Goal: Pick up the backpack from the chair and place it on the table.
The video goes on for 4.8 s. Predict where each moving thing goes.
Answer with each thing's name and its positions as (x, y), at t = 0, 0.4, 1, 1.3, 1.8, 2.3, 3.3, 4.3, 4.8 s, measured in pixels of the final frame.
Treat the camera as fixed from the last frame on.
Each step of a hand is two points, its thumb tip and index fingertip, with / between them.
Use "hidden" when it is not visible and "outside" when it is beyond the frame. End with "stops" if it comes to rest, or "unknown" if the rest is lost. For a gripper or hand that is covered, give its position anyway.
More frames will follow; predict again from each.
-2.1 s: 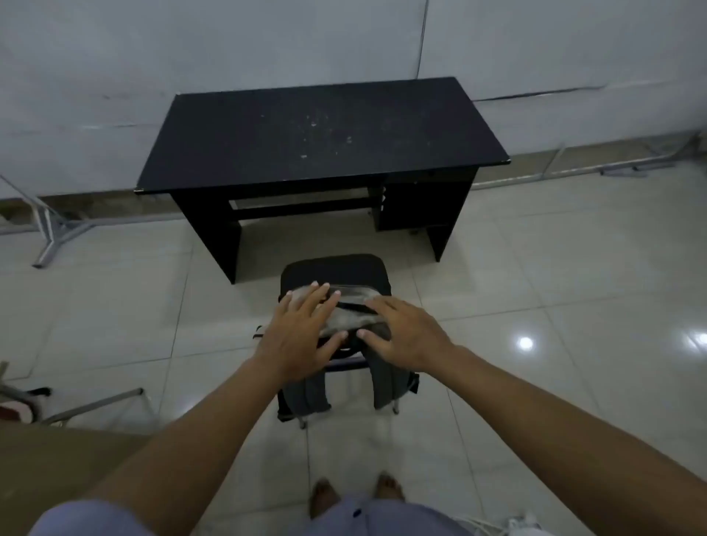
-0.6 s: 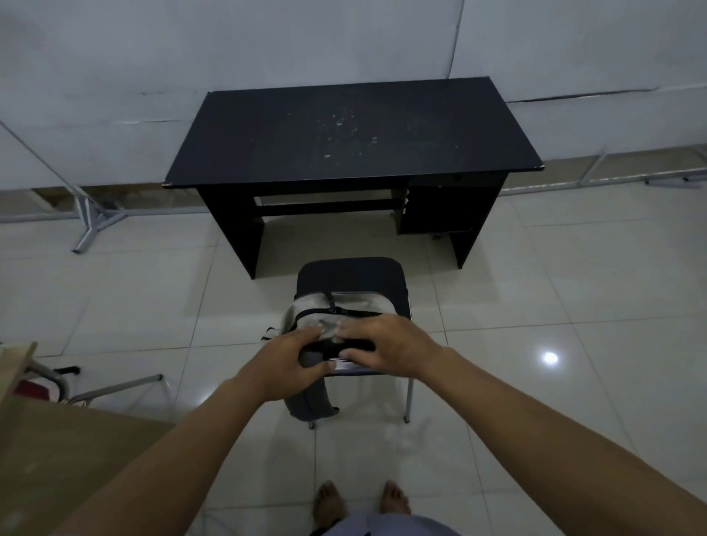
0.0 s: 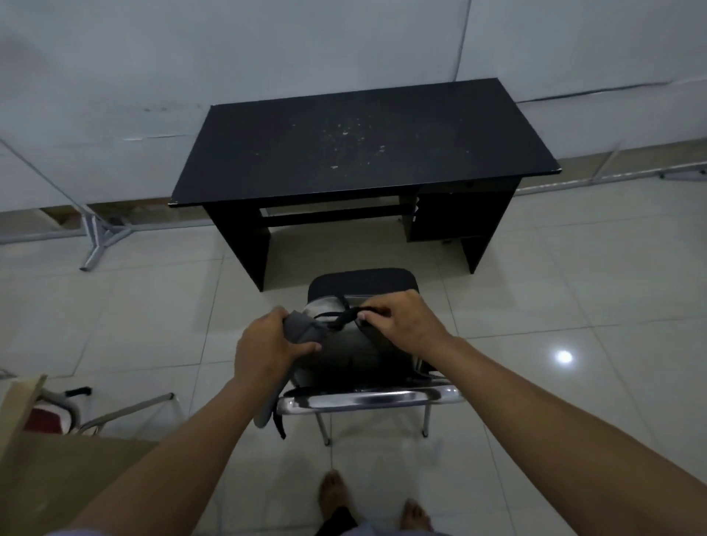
gray and white printed backpack: (345, 343) (349, 327) (359, 345) (359, 345) (356, 359) (351, 376) (357, 292) (562, 108) (527, 67)
left hand: (320, 345)/(289, 325) (346, 318)/(314, 325) (355, 352)/(358, 322) (353, 346)/(356, 335) (337, 314)/(322, 330) (313, 358)/(294, 361) (313, 250)/(309, 233) (505, 41)/(497, 40) (480, 14)/(474, 14)
right hand: (361, 312)/(358, 308) (380, 289)/(378, 290) (414, 296)/(418, 327) (382, 309)/(394, 333) (378, 337)/(402, 350) (377, 356)/(412, 344) (420, 253)/(423, 229) (666, 39)/(669, 6) (597, 16)/outside

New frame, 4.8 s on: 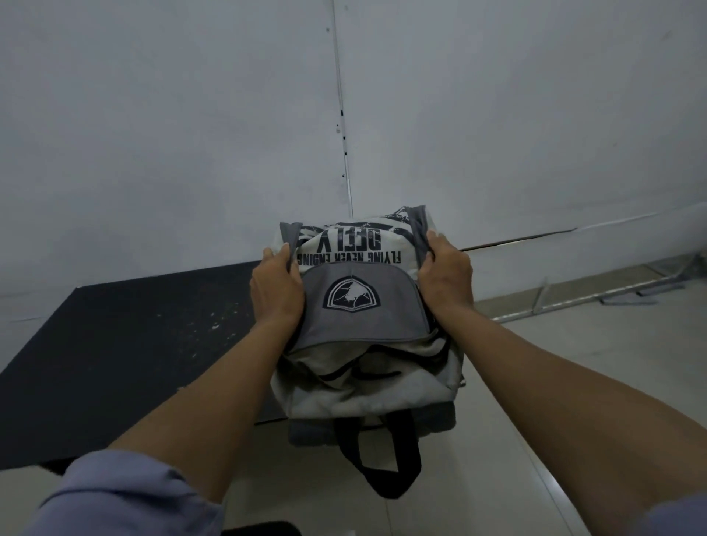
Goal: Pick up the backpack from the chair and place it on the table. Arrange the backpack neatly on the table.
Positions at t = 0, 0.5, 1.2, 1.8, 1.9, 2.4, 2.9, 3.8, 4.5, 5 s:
gray and white printed backpack: (362, 315) (364, 266) (354, 263) (353, 270) (352, 268) (352, 272) (350, 274) (352, 268) (356, 270) (359, 267)
left hand: (289, 260)/(289, 254) (315, 233)/(311, 230) (323, 250)/(316, 238) (340, 259)/(326, 241) (356, 252)/(345, 237) (400, 243)/(388, 232) (389, 237)/(382, 234) (382, 217)/(376, 212) (395, 231)/(384, 221) (367, 222)/(358, 216)
right hand: (434, 258)/(429, 231) (412, 223)/(406, 210) (389, 243)/(389, 232) (385, 256)/(387, 246) (386, 252)/(388, 243) (428, 262)/(432, 269) (424, 276)/(424, 277) (395, 238)/(392, 243) (392, 229)/(383, 236) (385, 210)/(387, 214)

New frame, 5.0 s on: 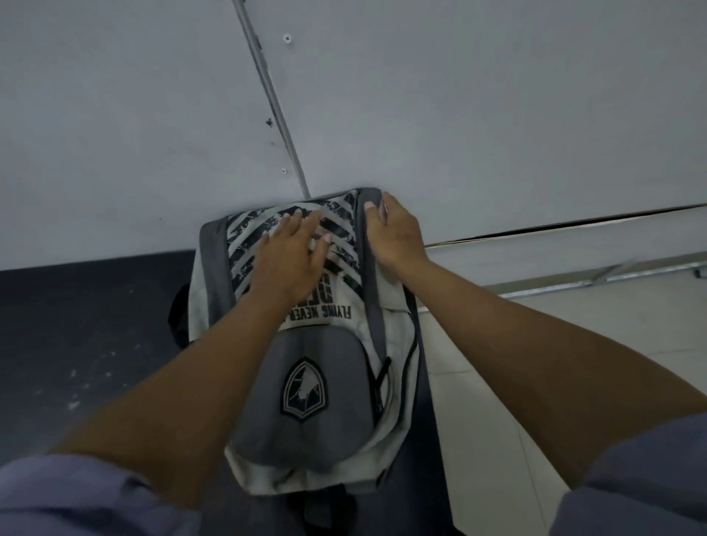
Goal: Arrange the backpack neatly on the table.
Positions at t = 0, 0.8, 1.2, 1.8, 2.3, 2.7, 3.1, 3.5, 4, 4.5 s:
gray and white printed backpack: (304, 337) (326, 334) (335, 339) (347, 339) (340, 337) (325, 335) (319, 328) (316, 328) (305, 342) (312, 346)
left hand: (325, 237)/(313, 210) (150, 304)/(153, 299) (201, 289)/(192, 316) (224, 266)/(222, 274) (217, 243)/(241, 253) (190, 271)/(210, 272) (257, 357)/(247, 335) (269, 372)/(258, 370) (234, 392)/(235, 387) (186, 531)/(165, 469)
right hand: (369, 202)/(378, 197) (178, 298)/(209, 255) (212, 300)/(215, 247) (231, 285)/(233, 248) (207, 296)/(221, 256) (243, 306)/(257, 284) (331, 359)/(354, 329) (358, 365)/(367, 343) (369, 374)/(358, 345) (275, 521)/(288, 461)

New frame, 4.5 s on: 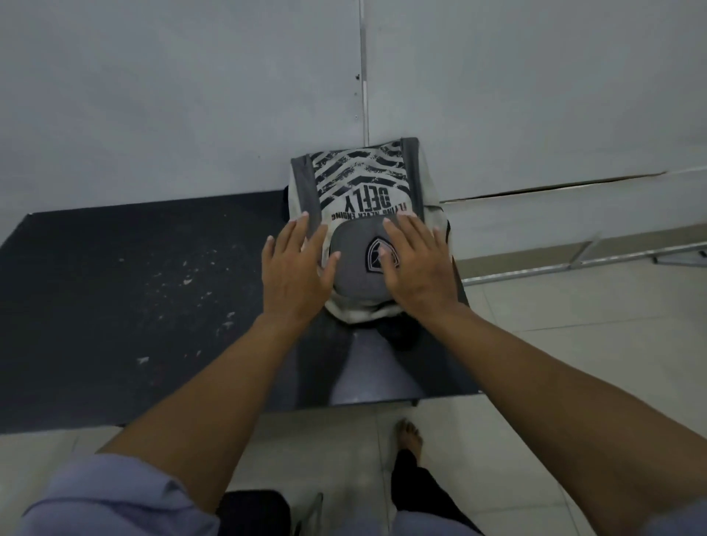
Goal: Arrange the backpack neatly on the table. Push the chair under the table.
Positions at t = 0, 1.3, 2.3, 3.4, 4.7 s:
black chair with chrome frame: (256, 514) (256, 514) (256, 514) outside (74, 525)
left hand: (335, 255)/(321, 225) outside outside outside outside/(22, 521)
right hand: (386, 251)/(391, 222) outside outside outside (129, 513)/(127, 495)

